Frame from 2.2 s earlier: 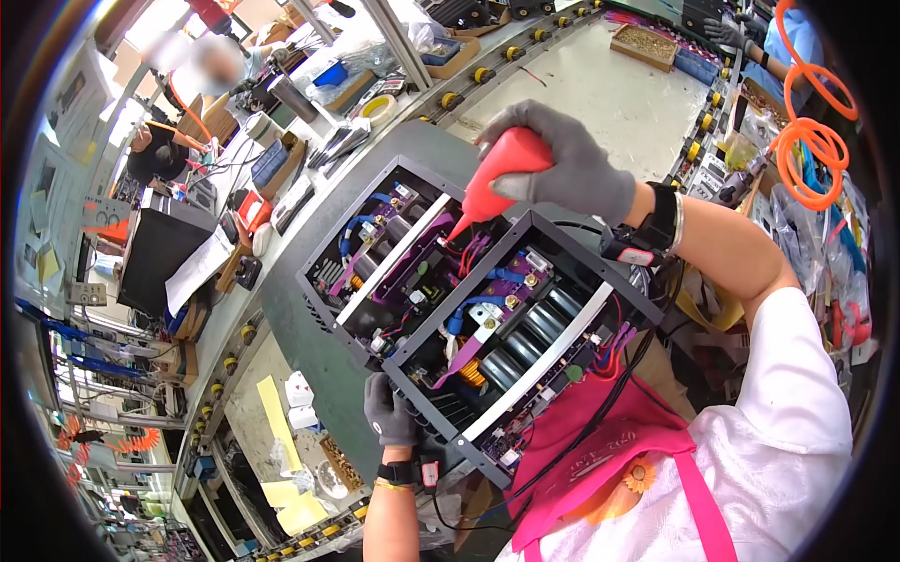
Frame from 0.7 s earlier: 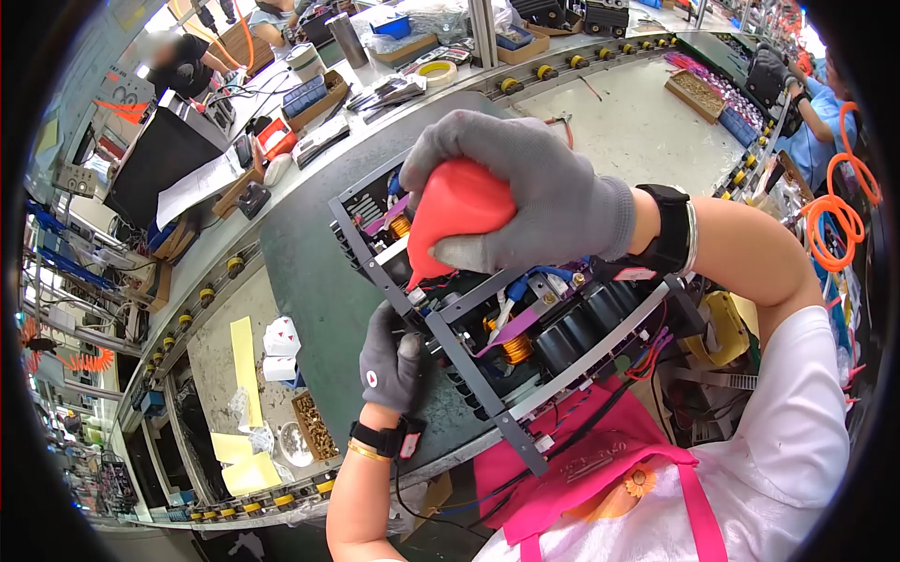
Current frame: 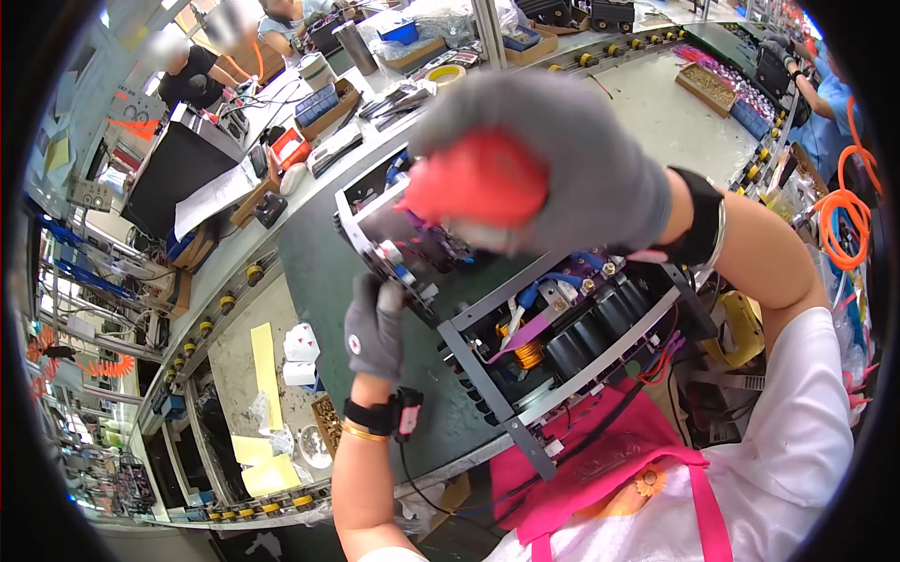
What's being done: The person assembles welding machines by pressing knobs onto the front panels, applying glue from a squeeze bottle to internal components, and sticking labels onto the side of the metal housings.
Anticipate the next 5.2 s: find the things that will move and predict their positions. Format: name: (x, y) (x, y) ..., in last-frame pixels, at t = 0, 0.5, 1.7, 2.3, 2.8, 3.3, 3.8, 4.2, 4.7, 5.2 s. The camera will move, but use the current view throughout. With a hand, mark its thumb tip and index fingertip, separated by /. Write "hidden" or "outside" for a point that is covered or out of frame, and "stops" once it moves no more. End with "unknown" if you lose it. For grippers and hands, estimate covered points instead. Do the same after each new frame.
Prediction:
red glue squeeze bottle: (475, 183) (424, 161) (445, 161) (549, 122) (445, 205) (486, 158) (698, 408) (608, 406) (768, 341) (763, 339)
open black welding machine with power cord: (411, 225) (408, 213) (392, 204) (390, 166) (401, 166) stops
open black welding machine with power cord: (570, 337) (570, 337) (570, 337) (570, 337) (573, 357) (573, 358) (567, 330) (569, 323) (558, 325) (510, 334)
left hand: (391, 281)/(394, 281) (342, 224)/(364, 245) (341, 215)/(364, 234) (300, 176)/(341, 202) (438, 413)/(445, 409) (429, 423)/(445, 413) (462, 413)/(460, 402) (470, 413)/(467, 402) (469, 410)/(463, 402) (426, 405)/(452, 392)
right hand: (463, 208)/(435, 145) (410, 190)/(388, 135) (431, 193)/(413, 132) (557, 138)/(543, 93) (454, 214)/(433, 196) (489, 173)/(465, 135) (691, 443)/(741, 414) (597, 418)/(627, 399) (774, 354)/(806, 302) (763, 343)/(784, 310)

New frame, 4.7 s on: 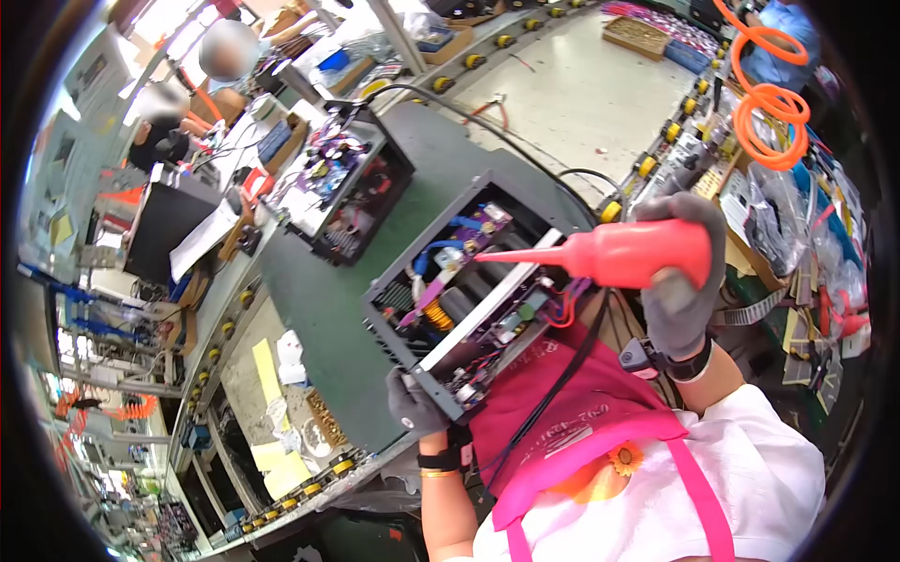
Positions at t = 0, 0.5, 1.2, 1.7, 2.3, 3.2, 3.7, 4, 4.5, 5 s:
red glue squeeze bottle: (629, 256) (666, 261) (663, 272) (681, 272) (588, 342) (542, 386) (557, 385) (526, 353) (483, 341) (509, 325)
open black welding machine with power cord: (478, 288) (460, 307) (468, 303) (474, 304) (485, 298) (483, 289) (475, 279) (458, 263) (462, 257) (449, 256)
left hand: (409, 372)/(409, 368) (397, 382)/(421, 368) (413, 381)/(453, 363) (418, 379)/(435, 365) (420, 379)/(408, 368) (475, 419)/(447, 383) (456, 411)/(436, 371) (379, 354)/(378, 321) (368, 348)/(373, 321) (365, 340)/(374, 312)
right hand: (641, 269)/(676, 205) (671, 265)/(689, 226) (658, 285)/(683, 243) (696, 270)/(701, 225) (584, 357)/(598, 322) (541, 397)/(535, 360) (565, 408)/(575, 383) (540, 392)/(553, 359) (494, 379)/(483, 332) (510, 363)/(514, 309)

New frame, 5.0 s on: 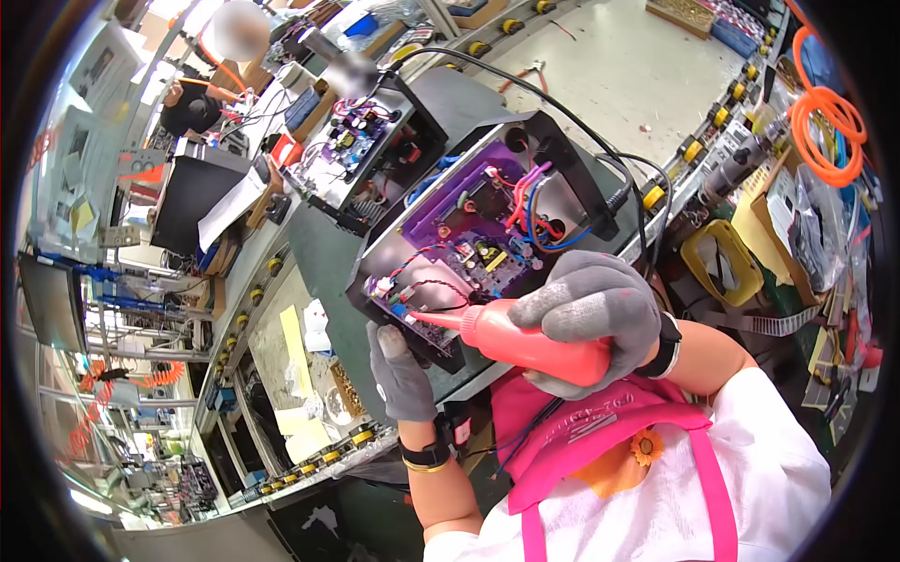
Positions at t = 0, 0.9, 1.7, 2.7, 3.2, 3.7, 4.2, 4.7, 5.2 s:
red glue squeeze bottle: (532, 339) (516, 356) (488, 310) (757, 215) (808, 306) (823, 352) stops
open black welding machine with power cord: (478, 239) (474, 234) (432, 188) stops
white sheet of red triangle stickers: hidden hidden hidden (309, 333) (333, 337) (381, 343) (478, 369) (438, 379) (429, 341)
left hand: (382, 330)/(396, 295) (377, 319)/(403, 314) (369, 342)/(399, 332) (312, 344)/(306, 345) unknown
right hand: (530, 376)/(538, 327) (528, 388)/(530, 381) (499, 331)/(478, 315) (794, 207)/(782, 168) unknown

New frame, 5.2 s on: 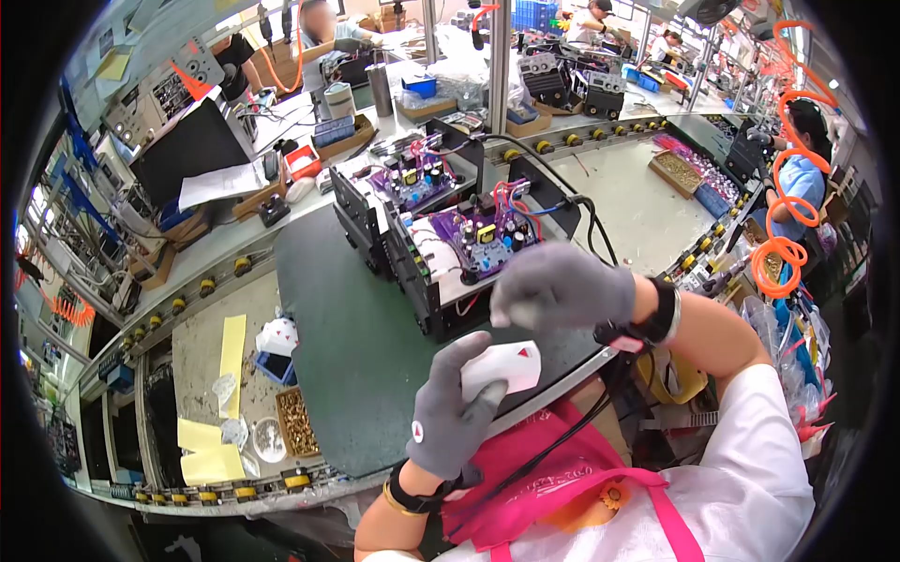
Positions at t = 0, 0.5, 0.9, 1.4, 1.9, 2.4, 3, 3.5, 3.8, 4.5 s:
white sheet of red triangle stickers: (503, 368) (496, 395) (510, 378) (525, 400) (520, 398) (510, 390) (507, 402) (479, 448) (463, 472) (429, 517)
left hand: (500, 386)/(478, 341) (497, 410)/(489, 385) (510, 393)/(488, 362) (526, 403)/(513, 381) (522, 402)/(507, 382) (512, 403)/(499, 379) (511, 411)/(498, 389) (520, 433)/(517, 418) (518, 430)/(513, 424) (416, 525)/(418, 513)
right hand: (515, 316)/(508, 310) (498, 204)/(496, 204) (545, 369)/(537, 344) (551, 397)/(543, 380) (543, 386)/(539, 379) (538, 312)/(540, 313) (524, 302)/(527, 295) (500, 448)/(481, 436) (501, 446)/(483, 443) (414, 147)/(413, 144)

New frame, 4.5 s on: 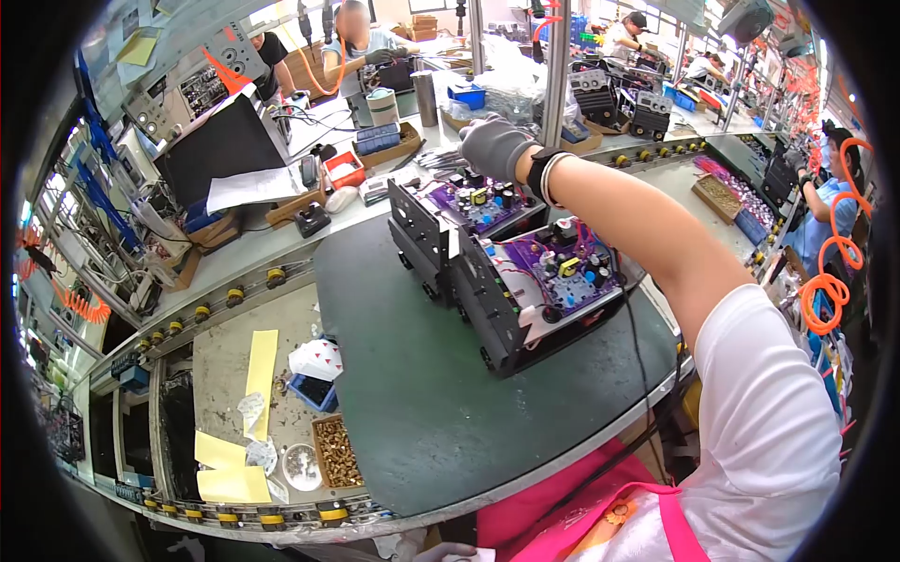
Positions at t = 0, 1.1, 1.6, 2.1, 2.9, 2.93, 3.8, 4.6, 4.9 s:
open black welding machine with power cord: (548, 288) (548, 288) (548, 288) (548, 288) (551, 277) (550, 274) (522, 312) (469, 364) (469, 364)
white sheet of red triangle stickers: (482, 555) (308, 511) hidden hidden hidden hidden hidden hidden hidden
white sheet of red triangle stickers: hidden hidden hidden (292, 362) (263, 396) (273, 398) hidden (655, 452) (648, 461)
left hand: outside/(470, 551) (309, 510)/(313, 507) (309, 349)/(290, 347) (297, 353)/(292, 359) (243, 402)/(225, 391) (256, 401)/(242, 387) (480, 404)/(448, 394) (633, 468)/(614, 437) (625, 473)/(612, 456)
right hand: (481, 162)/(479, 159) (637, 231)/(630, 215) (638, 234)/(637, 220) (637, 237)/(636, 220) (630, 256)/(622, 231) (630, 256)/(622, 232) (628, 310)/(628, 291) (646, 466)/(643, 436) (644, 468)/(644, 442)

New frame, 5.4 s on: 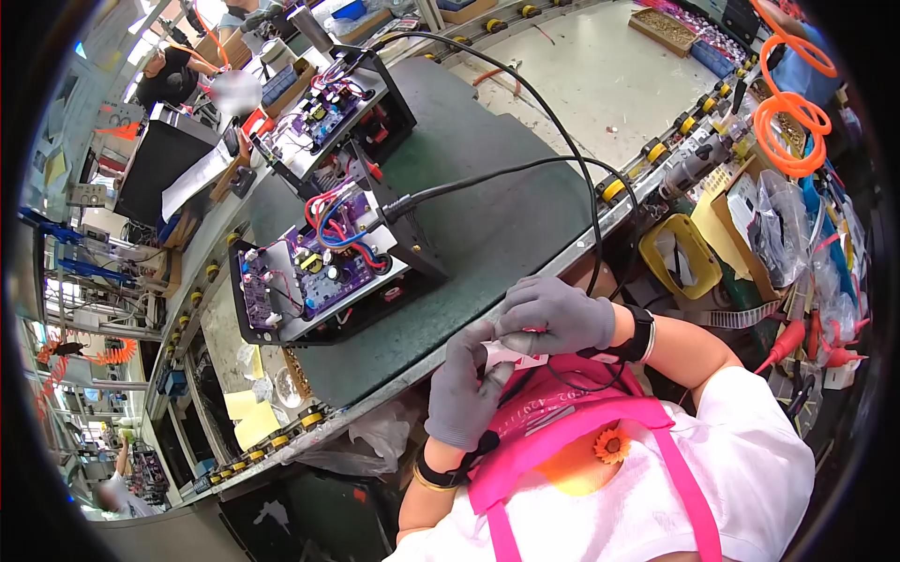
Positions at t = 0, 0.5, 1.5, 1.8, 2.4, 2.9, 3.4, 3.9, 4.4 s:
open black welding machine with power cord: (332, 124) (332, 124) (332, 124) (332, 124) (332, 124) (327, 123) (405, 131) (419, 148) (446, 152)
open black welding machine with power cord: (332, 260) (332, 260) (332, 260) (332, 260) (332, 260) (323, 262) (311, 229) (326, 227) (316, 200)
white sheet of red triangle stickers: (512, 353) (449, 367) (445, 374) (341, 385) (288, 367) (268, 374) hidden hidden hidden
left hand: (503, 365)/(484, 331) (443, 387)/(435, 366) (435, 392)/(425, 375) (334, 399)/(320, 379) (282, 369)/(254, 353) (326, 332)/(292, 343) (220, 241)/(250, 220) (294, 210)/(275, 181) (390, 219)/(371, 171)
right hand: (507, 341)/(505, 335) (409, 134)/(413, 135) (377, 160)/(376, 155) (410, 198)/(408, 190) (487, 79)/(482, 54) (489, 108)/(482, 112) (518, 458)/(460, 431) (536, 380)/(520, 354) (697, 298)/(697, 280)

